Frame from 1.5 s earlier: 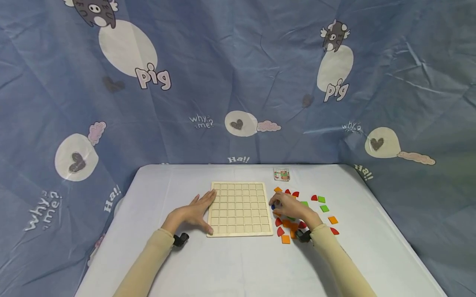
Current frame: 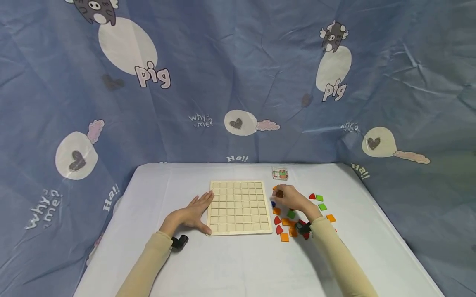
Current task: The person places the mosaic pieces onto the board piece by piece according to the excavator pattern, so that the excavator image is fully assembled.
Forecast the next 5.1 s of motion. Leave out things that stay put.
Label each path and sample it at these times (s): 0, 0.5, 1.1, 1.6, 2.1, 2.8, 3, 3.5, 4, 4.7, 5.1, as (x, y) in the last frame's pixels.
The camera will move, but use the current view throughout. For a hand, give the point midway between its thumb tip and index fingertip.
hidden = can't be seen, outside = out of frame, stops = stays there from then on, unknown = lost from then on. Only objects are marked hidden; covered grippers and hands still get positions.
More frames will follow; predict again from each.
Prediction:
blue mosaic piece: (273, 205) (273, 203) (272, 200) (266, 196) (262, 196) stops
right hand: (269, 198) (267, 203) (265, 201) (260, 198) (256, 197) (256, 197) (255, 197) (255, 197) (257, 196) (272, 210) (271, 213)

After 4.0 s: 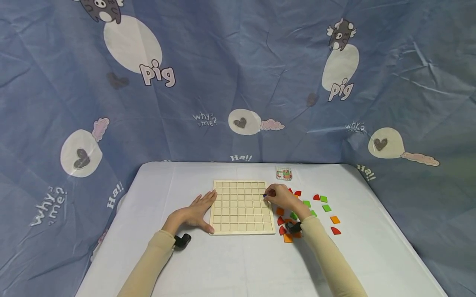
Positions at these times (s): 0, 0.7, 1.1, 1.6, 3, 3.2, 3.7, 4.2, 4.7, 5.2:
orange square tile: (280, 212) (280, 212) (279, 212) (278, 212) (265, 204) stops
right hand: (260, 197) (275, 211) (274, 213) (273, 214) (260, 205) (260, 204) (259, 205) (260, 204) (273, 197) (280, 197)

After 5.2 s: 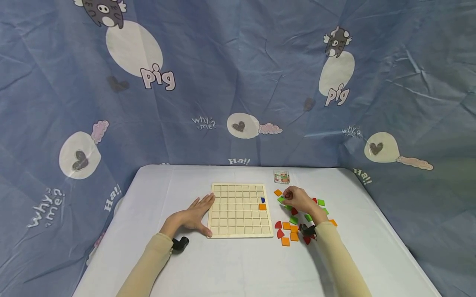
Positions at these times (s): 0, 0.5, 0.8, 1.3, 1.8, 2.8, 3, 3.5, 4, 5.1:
green square tile: (280, 199) (281, 199) (281, 199) (268, 199) (255, 200) stops
right hand: (278, 200) (276, 200) (275, 200) (263, 201) (250, 201) (249, 200) (249, 200) (261, 199) (295, 207) (292, 207)

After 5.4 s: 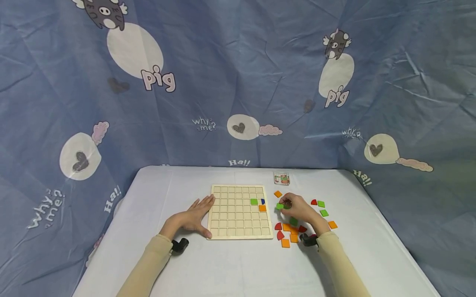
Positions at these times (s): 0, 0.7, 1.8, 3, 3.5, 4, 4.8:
green square tile: (280, 206) (255, 209) stops
green square tile: hidden hidden hidden (322, 204) (319, 206) (307, 203) (253, 207)
right hand: (275, 208) (250, 209) (252, 206) (317, 204) (315, 207) (303, 205) (249, 209)

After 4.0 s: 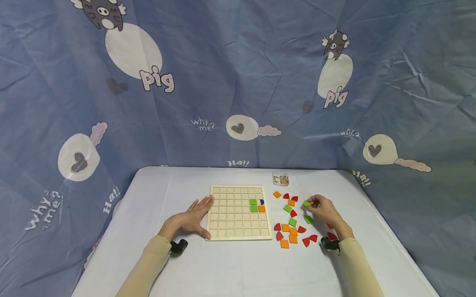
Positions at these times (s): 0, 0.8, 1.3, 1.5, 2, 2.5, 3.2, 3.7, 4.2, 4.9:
green square tile: (306, 204) (252, 208) (246, 209) stops
green square tile: (323, 214) (323, 214) (323, 214) (323, 214) (323, 214) (323, 214) (324, 214) (324, 214) (304, 209) (246, 209)
right hand: (302, 205) (249, 210) (242, 209) (241, 209) (244, 207) (281, 211) (319, 214) (318, 216) (298, 209) (241, 211)

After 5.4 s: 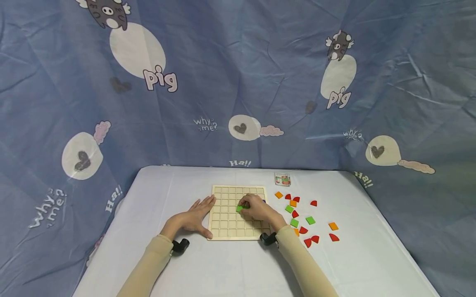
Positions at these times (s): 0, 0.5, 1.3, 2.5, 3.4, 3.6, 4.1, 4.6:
green square tile: (289, 209) (289, 209) hidden (290, 209) (248, 204) (242, 204) stops
right hand: (234, 209) (234, 210) (269, 202) (283, 209) (242, 205) (237, 204) stops

